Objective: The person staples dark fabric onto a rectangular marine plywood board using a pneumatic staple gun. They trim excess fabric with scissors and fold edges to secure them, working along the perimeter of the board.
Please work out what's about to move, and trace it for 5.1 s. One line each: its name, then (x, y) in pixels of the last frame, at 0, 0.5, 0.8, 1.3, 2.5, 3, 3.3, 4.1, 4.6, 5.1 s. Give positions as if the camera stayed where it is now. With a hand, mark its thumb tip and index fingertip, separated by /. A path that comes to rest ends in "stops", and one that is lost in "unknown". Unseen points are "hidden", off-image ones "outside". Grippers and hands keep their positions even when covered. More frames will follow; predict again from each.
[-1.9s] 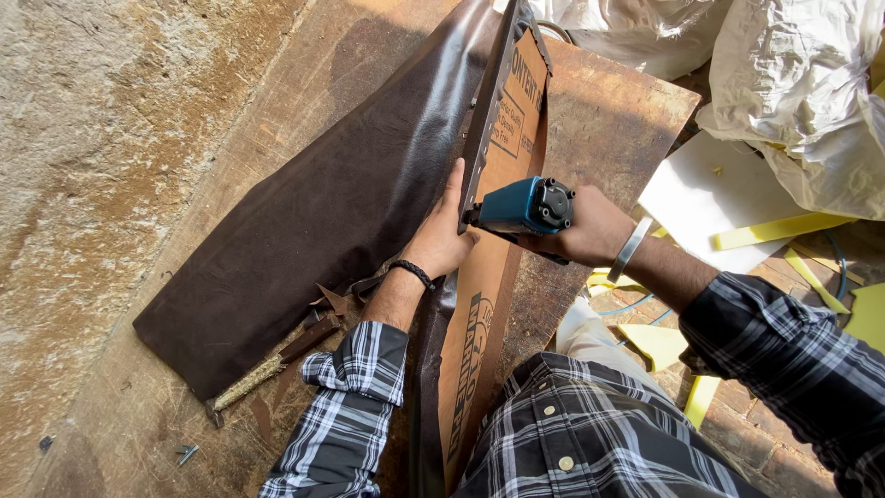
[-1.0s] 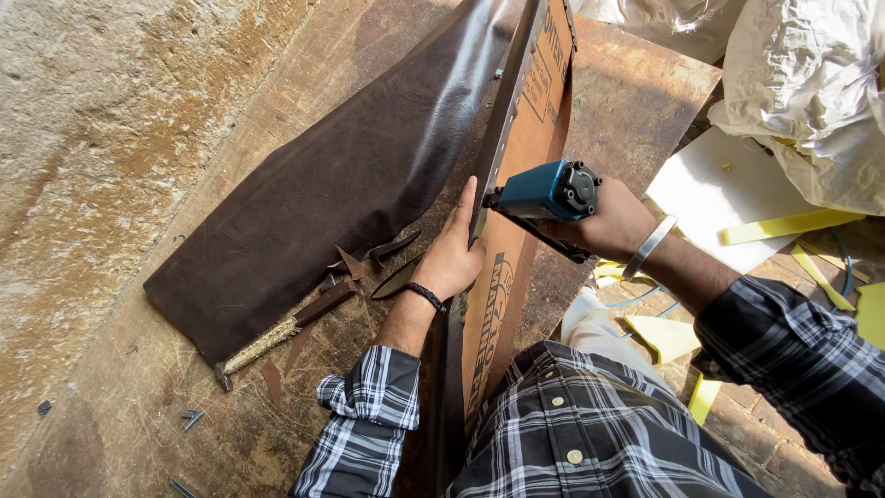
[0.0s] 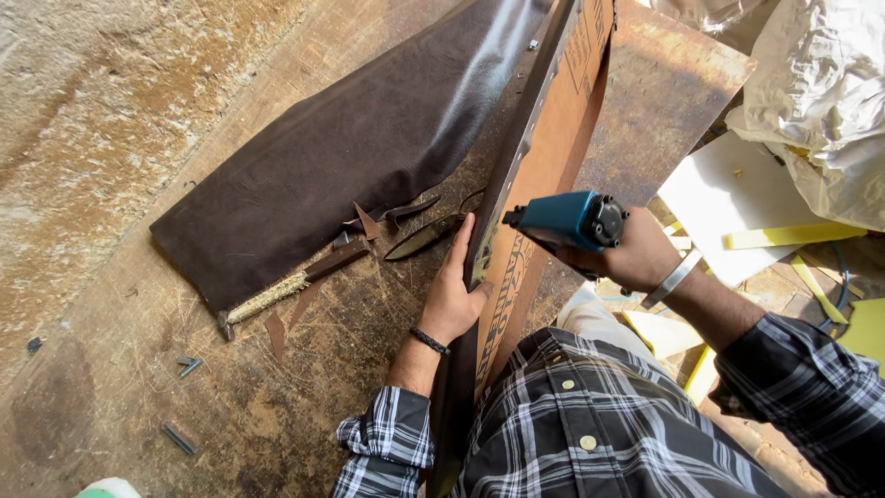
plywood board covered in dark fabric: (514, 242) (517, 215) (521, 210) (507, 207) (369, 171) (452, 292) (440, 323) (466, 321) (520, 171) (541, 151)
blue pneumatic staple gun: (570, 224) (587, 162) (606, 174) (628, 160) hidden (662, 111) stops
left hand: (491, 281)/(467, 212) (484, 285)/(460, 224) (475, 280)/(449, 254) (435, 289)/(405, 292) (321, 355)/(256, 320) (367, 301)/(363, 314) (365, 324)/(362, 328) (416, 267)/(411, 270) (501, 146)/(490, 145) (512, 171)/(515, 144)
right hand: (566, 251)/(568, 224) (587, 198)/(600, 185) (620, 203)/(613, 176) (648, 185)/(620, 148) (505, 16)/outside (516, 387)/(521, 394) (552, 378)/(548, 377) (577, 265)/(565, 253) (551, 129)/(539, 135) (525, 61)/(527, 93)

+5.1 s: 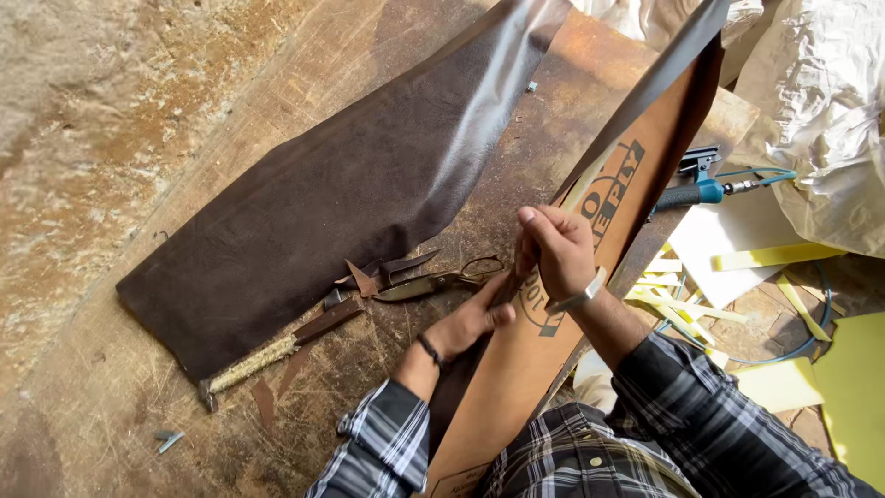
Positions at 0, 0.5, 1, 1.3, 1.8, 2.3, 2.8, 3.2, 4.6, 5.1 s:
plywood board covered in dark fabric: (546, 304) (551, 253) (549, 211) (536, 233) (521, 311) (530, 321) (529, 322) (502, 382) (465, 460) (465, 460)
blue pneumatic staple gun: (687, 185) (687, 185) (687, 185) (687, 185) (650, 213) (599, 253) (587, 268) (655, 280) (415, 414) (428, 406)
long strip of staples: outside outside outside outside outside outside outside outside outside (269, 441)
left hand: (514, 317)/(514, 272) (522, 289)/(514, 240) (503, 228)/(498, 193) (518, 260)/(494, 220) (500, 273)/(474, 241) (513, 281)/(485, 242) (499, 295)/(474, 243) (490, 331)/(474, 295) outside (262, 480)/(245, 477)
right hand: (528, 216)/(530, 248) (551, 219)/(547, 242) (534, 235)/(518, 244) (522, 245)/(519, 268) (643, 256)/(641, 189) (602, 283)/(600, 270) (587, 297)/(589, 282) (647, 313)/(645, 302) (420, 420)/(399, 411) (430, 422)/(411, 408)

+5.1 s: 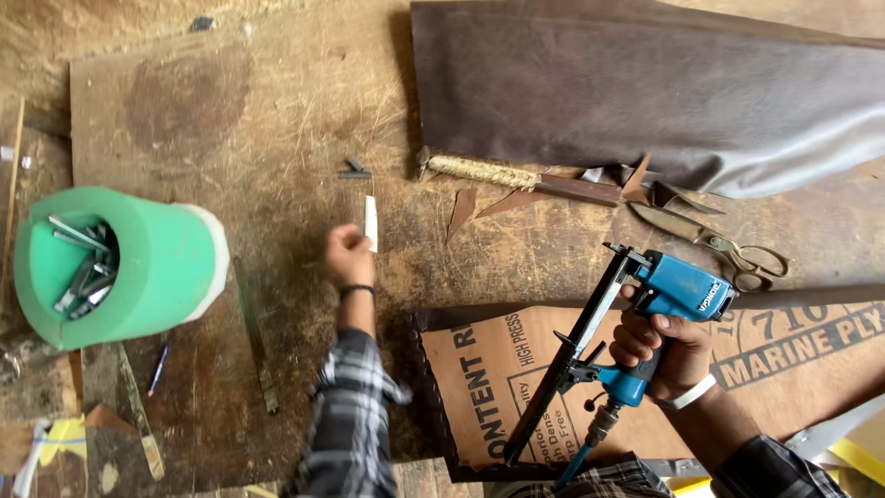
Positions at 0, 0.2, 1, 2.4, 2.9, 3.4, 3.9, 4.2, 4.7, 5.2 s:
blue pneumatic staple gun: (661, 304) (677, 309) (851, 393) outside outside outside outside outside outside outside
long strip of staples: (371, 221) (487, 233) (666, 239) outside hidden hidden hidden hidden hidden hidden
left hand: (374, 243)/(363, 230) (453, 241)/(451, 230) (612, 238)/(606, 222) (878, 429)/outside (815, 357)/(852, 318) outside (879, 391)/(869, 381) (879, 381)/(854, 352) (789, 410)/(796, 386) (708, 393)/(724, 388)
right hand: (660, 319)/(626, 294) (675, 320)/(642, 295) (804, 402)/(760, 362) outside/(861, 373) outside/(869, 391) outside/(852, 391) (879, 426)/(843, 388) (880, 429)/(839, 388) outside outside

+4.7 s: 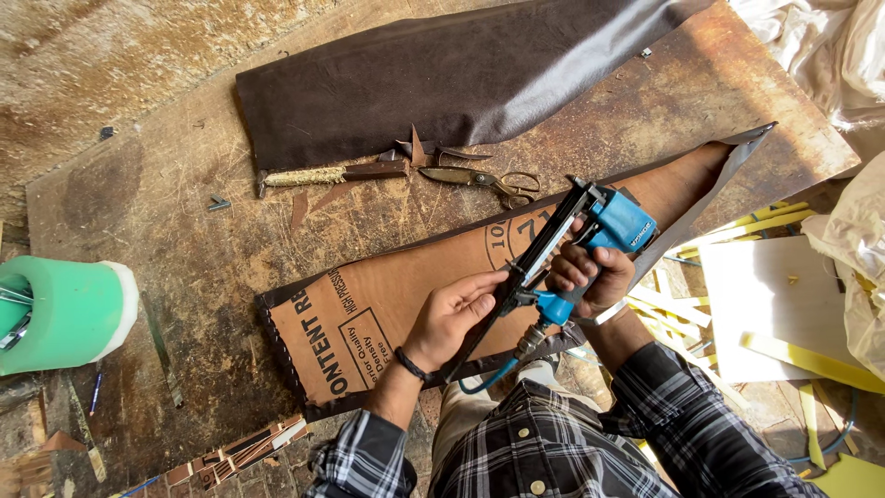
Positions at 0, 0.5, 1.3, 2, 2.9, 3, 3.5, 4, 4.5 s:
plywood board covered in dark fabric: (463, 270) (463, 270) (476, 286) (501, 199) (574, 154) (571, 151) (546, 180) (539, 194) (536, 204)
blue pneumatic staple gun: (603, 235) (600, 224) (609, 253) (636, 201) (665, 169) (665, 169) (641, 198) (633, 198) (608, 188)
left hand: (484, 289)/(500, 273) (439, 298)/(467, 294) (509, 231)/(499, 210) (470, 156)/(464, 155) (566, 111)/(576, 99) (572, 124)/(575, 100) (553, 156)/(552, 116) (549, 167)/(549, 117) (534, 180)/(551, 119)
right hand: (600, 251)/(574, 228) (594, 240)/(568, 214) (593, 275)/(580, 248) (620, 231)/(642, 220) (612, 133)/(585, 145) (610, 137)/(586, 144) (607, 211)/(640, 187) (625, 227)/(631, 217) (603, 223)/(608, 218)

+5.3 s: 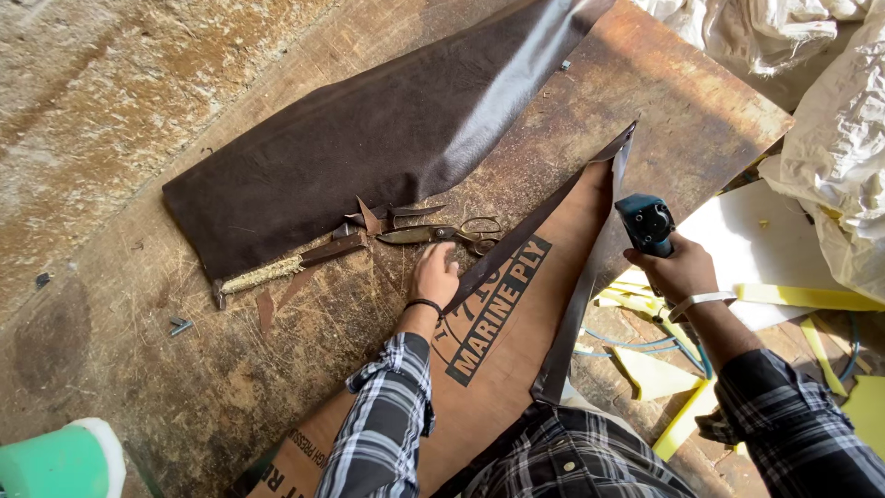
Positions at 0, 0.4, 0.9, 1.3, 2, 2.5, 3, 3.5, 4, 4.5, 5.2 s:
plywood board covered in dark fabric: (477, 346) (477, 346) (485, 330) (518, 296) (506, 308) (513, 326) (510, 337) (510, 353) (501, 353) (508, 321) (492, 310)
blue pneumatic staple gun: (646, 225) (667, 209) (706, 153) (699, 161) (699, 161) (718, 231) (685, 241) (674, 246) (718, 144) (730, 153) (707, 142)
brass-handled scissors: (440, 234) (458, 224) (418, 236) stops
pointed leather scrap: (369, 219) (388, 215) (369, 222) stops
left hand: (456, 269)/(454, 246) (440, 235)/(442, 219) (622, 241)/(592, 240) (640, 212)/(612, 230) (618, 214)/(602, 235) (631, 236)/(616, 246) (618, 238)/(606, 223) (605, 235)/(598, 225) (633, 276)/(611, 295) (598, 241)/(574, 261) (601, 246)/(587, 265)
right hand: (627, 256)/(647, 260) (660, 242)/(683, 207) (714, 180)/(700, 144) (673, 203)/(648, 190) (681, 196)/(709, 146) (716, 258)/(722, 247) (693, 268)/(704, 268) (686, 273)/(695, 263) (699, 181)/(721, 132) (646, 225)/(622, 209) (685, 184)/(720, 153)

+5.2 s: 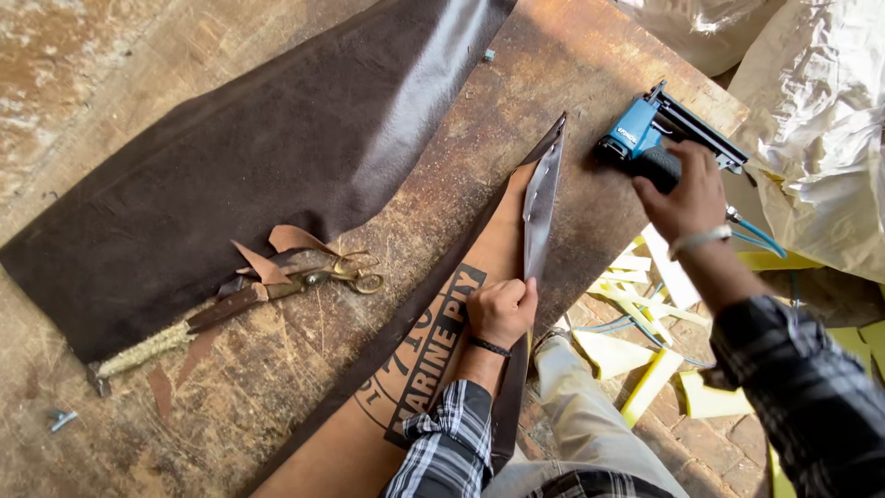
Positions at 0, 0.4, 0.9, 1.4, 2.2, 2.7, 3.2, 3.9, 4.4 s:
plywood board covered in dark fabric: (422, 367) (408, 412) (411, 427) (414, 405) (415, 397) (421, 397) (412, 403) (413, 417) (410, 420)
blue pneumatic staple gun: (653, 145) (623, 192) (544, 261) (579, 247) (596, 226) (596, 226) (576, 233) (528, 332) (533, 398)
left hand: (538, 280)/(524, 304) (496, 286)/(476, 281) (494, 290)/(479, 284) (481, 317)/(478, 329) (488, 331)/(480, 348) (513, 339)/(499, 354) (496, 332)/(489, 339) (482, 334)/(455, 304) (483, 331)/(454, 304)
right hand: (631, 190)/(669, 152) (609, 219)/(638, 200) (543, 282)/(574, 269) (577, 264)/(599, 246) (538, 319)/(491, 279) (558, 284)/(567, 259) (577, 257)/(593, 231) (537, 336)/(568, 320) (551, 394)/(571, 373)

